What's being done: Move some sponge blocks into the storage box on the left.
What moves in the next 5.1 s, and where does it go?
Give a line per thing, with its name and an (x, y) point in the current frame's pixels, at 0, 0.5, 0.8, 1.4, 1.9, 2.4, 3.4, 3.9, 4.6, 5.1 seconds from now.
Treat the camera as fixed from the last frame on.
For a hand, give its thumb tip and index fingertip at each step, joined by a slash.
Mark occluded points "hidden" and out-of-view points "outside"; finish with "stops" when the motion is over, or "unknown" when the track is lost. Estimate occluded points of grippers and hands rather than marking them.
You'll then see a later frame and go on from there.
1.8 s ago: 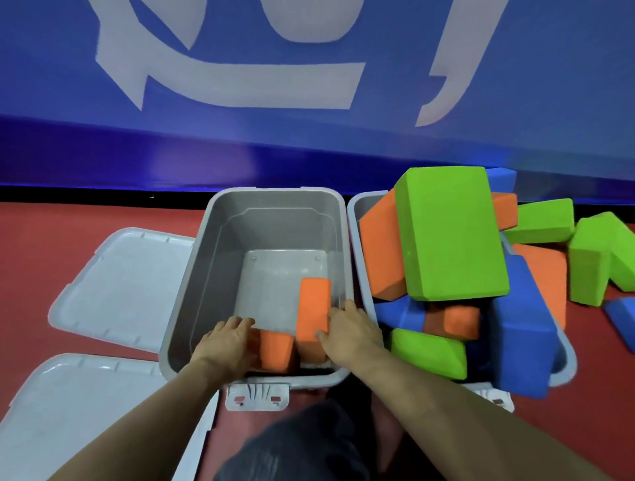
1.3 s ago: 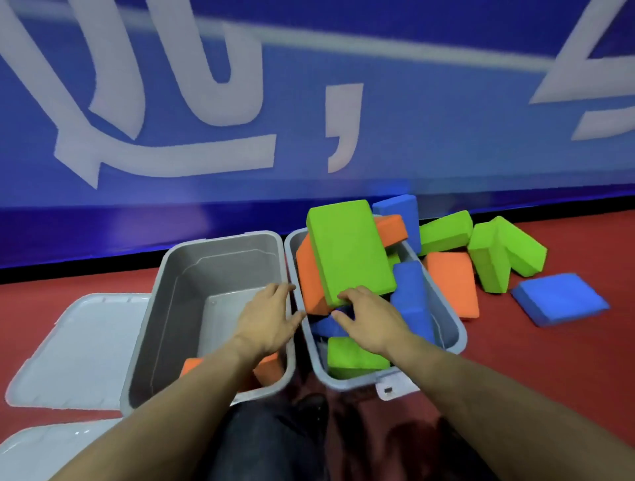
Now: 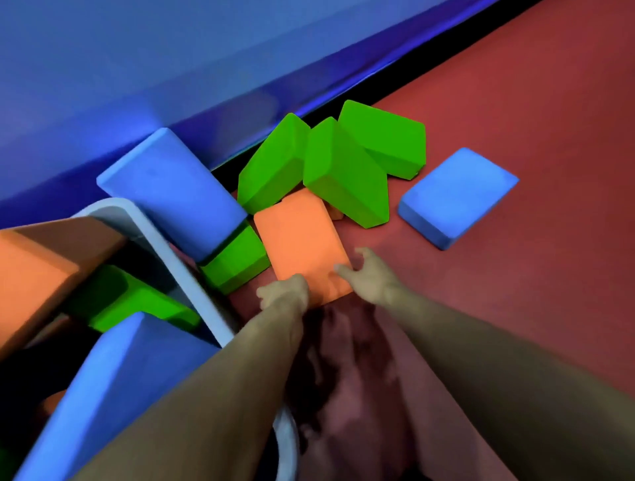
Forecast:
orange sponge block: (303, 245) (306, 241) (300, 228) (307, 224) hidden hidden outside outside hidden hidden
green sponge block: (344, 173) (344, 173) (344, 173) (381, 161) outside hidden outside outside stops
right hand: (332, 266)/(355, 250) (335, 251)/(349, 254) (310, 180)/(319, 148) (351, 174)/(384, 166) unknown

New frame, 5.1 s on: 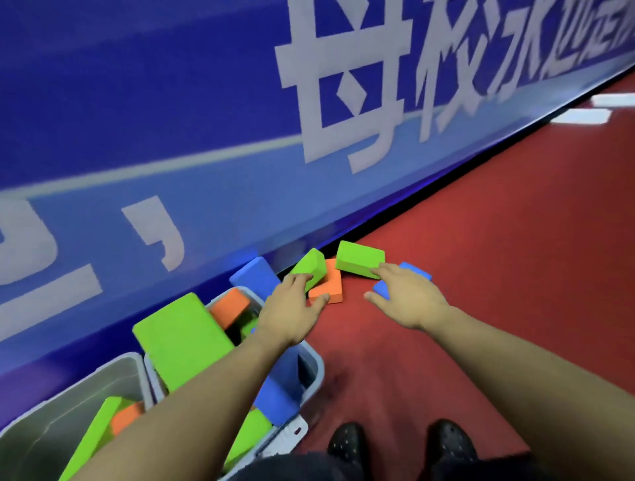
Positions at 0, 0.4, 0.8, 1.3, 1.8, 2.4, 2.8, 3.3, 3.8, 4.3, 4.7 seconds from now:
green sponge block: (360, 259) (360, 259) (360, 259) (363, 260) (373, 261) (354, 263) (249, 232) outside outside outside outside
blue sponge block: (405, 278) (405, 278) (396, 281) (397, 290) (403, 292) (393, 294) (342, 281) (102, 350) (104, 389) (78, 428) (78, 428)
left hand: (327, 293)/(310, 274) (357, 264)/(343, 262) (356, 257)/(344, 255) (352, 248)/(335, 259) (371, 260)/(359, 268) (355, 267)/(337, 273) (250, 238)/(215, 246) outside outside outside outside
right hand: (365, 292)/(371, 268) (388, 273)/(397, 263) (394, 273)/(408, 261) (397, 282)/(417, 265) (404, 283)/(432, 277) (392, 290)/(413, 278) (334, 277)/(370, 243) (55, 350)/(94, 309) (63, 389)/(119, 361) (99, 428)/(103, 428) (102, 454)/(108, 453)

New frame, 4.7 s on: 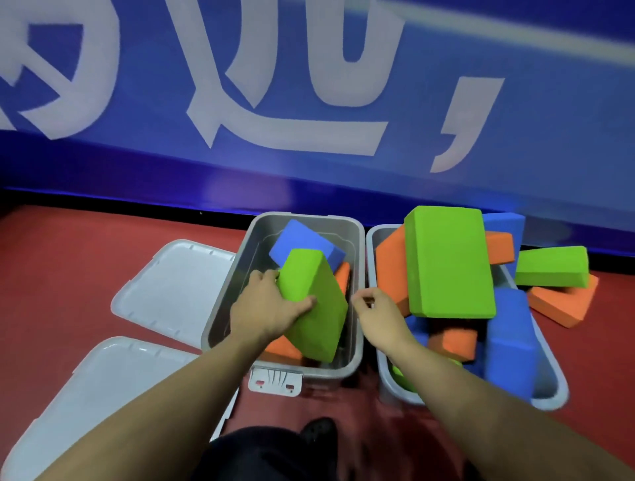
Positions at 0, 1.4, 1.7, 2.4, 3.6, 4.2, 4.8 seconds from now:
green sponge block: (314, 303) hidden hidden hidden (328, 336) stops
blue sponge block: (506, 228) (506, 228) (515, 248) (504, 256) (363, 111) (237, 235) (266, 277)
green sponge block: (552, 267) (552, 267) (552, 267) (553, 265) (579, 113) (347, 209) (315, 230)
left hand: (318, 299)/(283, 282) outside/(601, 239) (550, 228)/(531, 208) (525, 244)/(520, 226) (357, 121)/(328, 37) (235, 224)/(194, 243) (277, 294)/(259, 262)
right hand: (355, 297)/(353, 298) outside (585, 261)/(604, 263) (564, 265)/(585, 275) (601, 149)/outside (350, 231)/(381, 193) (320, 261)/(334, 234)

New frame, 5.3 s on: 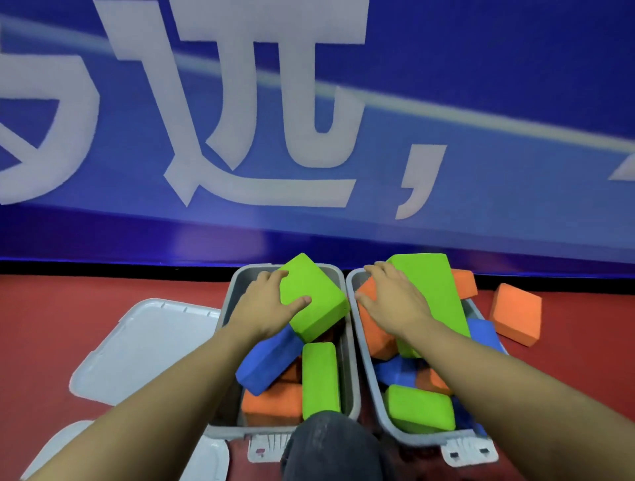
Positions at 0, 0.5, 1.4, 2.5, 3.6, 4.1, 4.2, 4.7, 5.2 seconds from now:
green sponge block: (477, 316) (477, 316) (456, 308) (514, 294) (214, 229) (224, 280) (224, 287) (246, 317) (246, 321)
orange sponge block: (516, 313) (516, 313) (523, 310) (581, 311) (399, 299) (336, 287) (329, 281) (309, 286) (311, 287)
left hand: (313, 296)/(287, 272) (524, 310)/(490, 273) (483, 317)/(479, 330) (532, 294)/(525, 314) (215, 247)/(211, 267) (229, 286)/(186, 317) (228, 286)/(221, 314) (257, 332)/(261, 365) (326, 302)/(313, 334)
right hand: (356, 291)/(367, 264) (554, 324)/(569, 302) (523, 323)/(551, 335) (575, 314)/(607, 336) (417, 321)/(461, 318) (347, 293)/(375, 293) (337, 283)/(361, 287) (333, 299)/(356, 298) (410, 323)/(422, 314)

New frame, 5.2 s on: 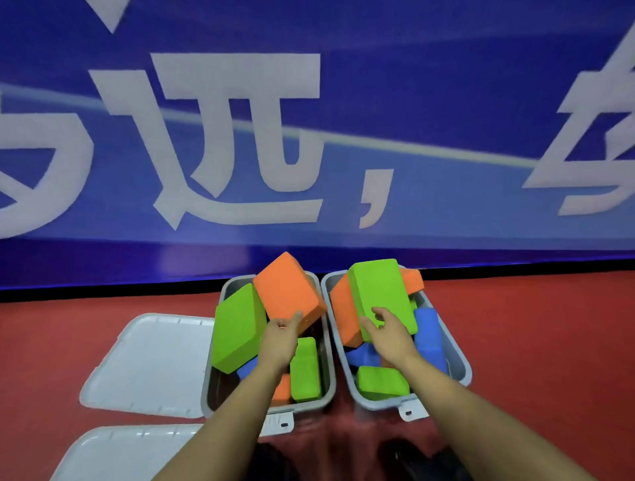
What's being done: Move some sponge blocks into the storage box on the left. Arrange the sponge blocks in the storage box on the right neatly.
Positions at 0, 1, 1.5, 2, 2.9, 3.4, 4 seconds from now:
green sponge block: (382, 296) (382, 296) (383, 299) (379, 276) (395, 268) (384, 266) (401, 270)
blue sponge block: (429, 339) (429, 339) (430, 351) (423, 361) (423, 361) (423, 361) (422, 352)
orange sponge block: (344, 311) (344, 311) (344, 311) (344, 311) (362, 299) (364, 303) (367, 302)
left hand: (300, 309)/(292, 333) (392, 331)/(360, 333) (391, 320)/(367, 325) (372, 284)/(374, 292) (355, 288)/(355, 295) (359, 288)/(361, 294) (394, 314)/(381, 311)
right hand: (361, 318)/(372, 310) (404, 326)/(421, 309) (407, 328)/(423, 299) (412, 292)/(418, 285) (411, 263)/(418, 275) (389, 273)/(401, 284) (403, 333)/(411, 321)

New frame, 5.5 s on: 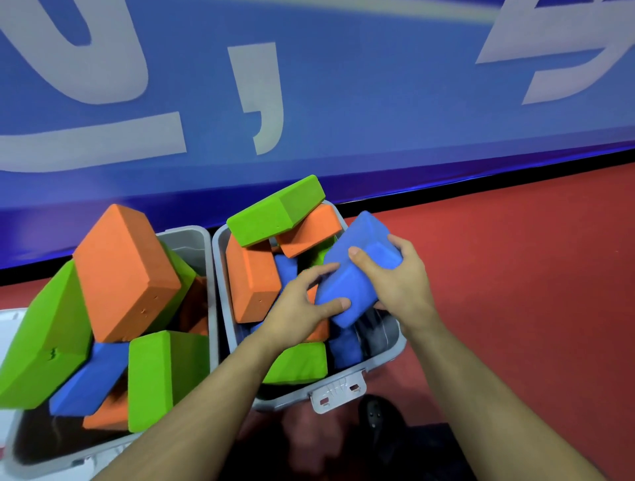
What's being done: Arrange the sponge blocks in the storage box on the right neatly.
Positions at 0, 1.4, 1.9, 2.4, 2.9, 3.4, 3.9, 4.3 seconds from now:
blue sponge block: (357, 268) (220, 233) (241, 251) (232, 254) (240, 252) (235, 254) (211, 230) (210, 214)
orange sponge block: (317, 322) (317, 322) (317, 322) (317, 322) (317, 322) (317, 322) (308, 306) (309, 304)
left hand: (350, 302)/(337, 268) (220, 265)/(215, 266) (255, 292)/(232, 280) (230, 254)/(230, 265) (254, 259)/(225, 256) (250, 259)/(222, 258) (271, 279)/(242, 273) (230, 230)/(202, 217)
right hand: (351, 250)/(385, 235) (304, 242)/(301, 246) (265, 277)/(286, 242) (258, 272)/(263, 241) (280, 256)/(291, 232) (321, 295)/(334, 284) (292, 321)/(315, 296) (290, 325)/(317, 297)

